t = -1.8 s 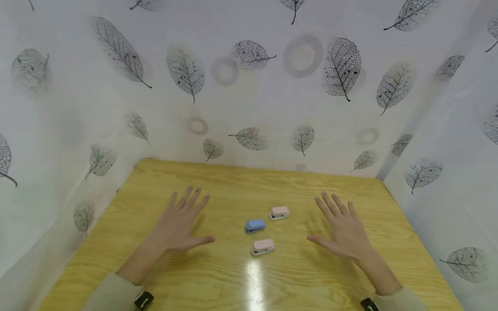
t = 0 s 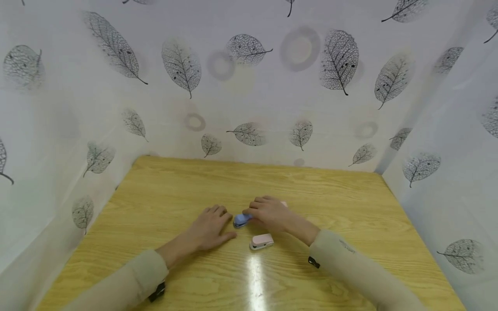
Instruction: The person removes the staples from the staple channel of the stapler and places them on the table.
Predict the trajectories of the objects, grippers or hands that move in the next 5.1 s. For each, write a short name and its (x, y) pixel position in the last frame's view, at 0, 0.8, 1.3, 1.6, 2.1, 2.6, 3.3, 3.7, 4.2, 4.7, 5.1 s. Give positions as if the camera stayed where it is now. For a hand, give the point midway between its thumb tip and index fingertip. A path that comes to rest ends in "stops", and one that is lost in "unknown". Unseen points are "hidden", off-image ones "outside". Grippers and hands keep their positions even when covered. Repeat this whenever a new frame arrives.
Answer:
blue mini stapler: (243, 220) (227, 217) (227, 217) (227, 217) (229, 215) (228, 212) (225, 208) (224, 209) (222, 212) (217, 216) (216, 217)
left hand: (234, 226) (222, 225) (222, 226) (222, 226) (222, 226) (217, 225) (212, 225) stops
right hand: (246, 219) (229, 216) (227, 217) (227, 217) (232, 210) (234, 205) (234, 201) (237, 196) (227, 204) (220, 212) (218, 215)

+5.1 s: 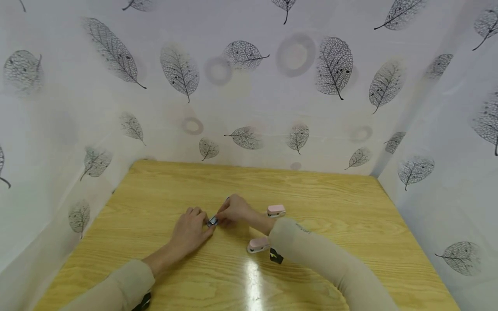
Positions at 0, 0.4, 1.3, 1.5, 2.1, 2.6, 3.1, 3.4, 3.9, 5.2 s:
blue mini stapler: (213, 220) (212, 221) (221, 212) (222, 212) (216, 211) stops
pink mini stapler: (258, 245) (258, 245) (258, 245) (258, 245) (258, 245) (258, 245) (258, 245) (258, 245) (258, 245) (241, 232)
strip of staples: hidden hidden hidden (225, 221) (214, 231) (214, 232) (214, 232) (214, 232) (214, 232) hidden
left hand: (209, 227) (210, 227) (210, 227) (210, 227) (204, 226) (204, 226) (204, 226) (205, 226) (204, 225) (233, 241)
right hand: (216, 218) (215, 219) (225, 214) (226, 219) (215, 230) (228, 218) (249, 221) (257, 231) (262, 246) (244, 230)

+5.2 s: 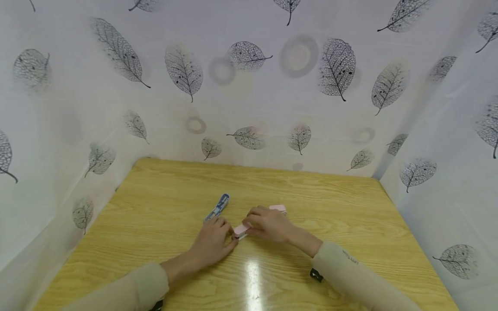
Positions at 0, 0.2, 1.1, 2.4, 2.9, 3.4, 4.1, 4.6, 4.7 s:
pink mini stapler: (242, 231) (242, 231) (242, 229) (246, 224) (245, 220) stops
right hand: (245, 229) (242, 230) (239, 231) (251, 214) (252, 210) (256, 204) (251, 218) (242, 225) (241, 225)

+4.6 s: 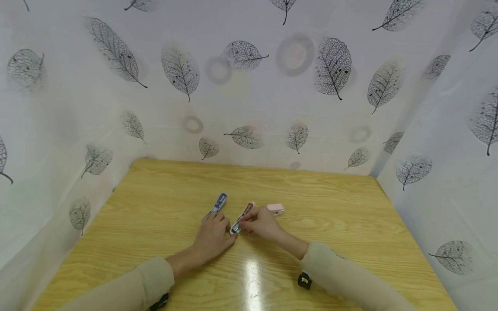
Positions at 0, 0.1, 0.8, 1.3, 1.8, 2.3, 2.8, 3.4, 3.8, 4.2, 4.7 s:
pink mini stapler: (275, 209) (275, 209) (275, 209) (275, 209) (275, 209) (275, 209) (274, 212) (273, 211) (283, 218) (288, 230) (287, 231)
strip of staples: hidden hidden hidden (242, 223) (249, 235) stops
left hand: (232, 234) (232, 234) (232, 234) (232, 234) (232, 234) (232, 235) (232, 235) (232, 234) (238, 232) (266, 239) (277, 237)
right hand: (240, 225) (239, 224) (237, 226) (243, 223) (250, 234) (253, 226) (269, 214) (276, 211) (285, 218) (290, 229) (289, 231)

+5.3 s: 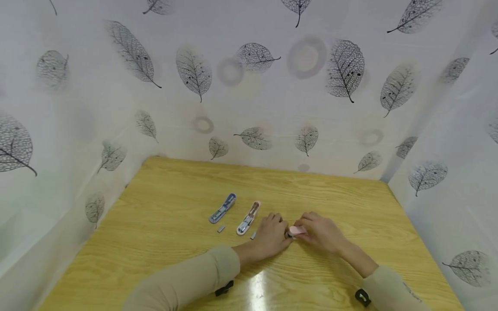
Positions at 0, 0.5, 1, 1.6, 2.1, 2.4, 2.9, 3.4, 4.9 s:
right hand: (297, 231) (298, 232) (298, 231) (307, 227) (312, 222) (306, 215) (312, 212) (309, 216) (294, 232)

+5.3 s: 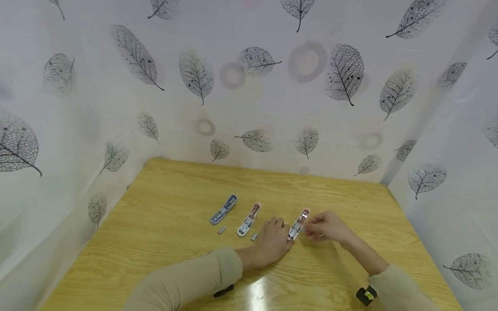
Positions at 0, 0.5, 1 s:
strip of staples: (305, 229) (311, 242) (307, 250)
right hand: (306, 229) (312, 240) (307, 249)

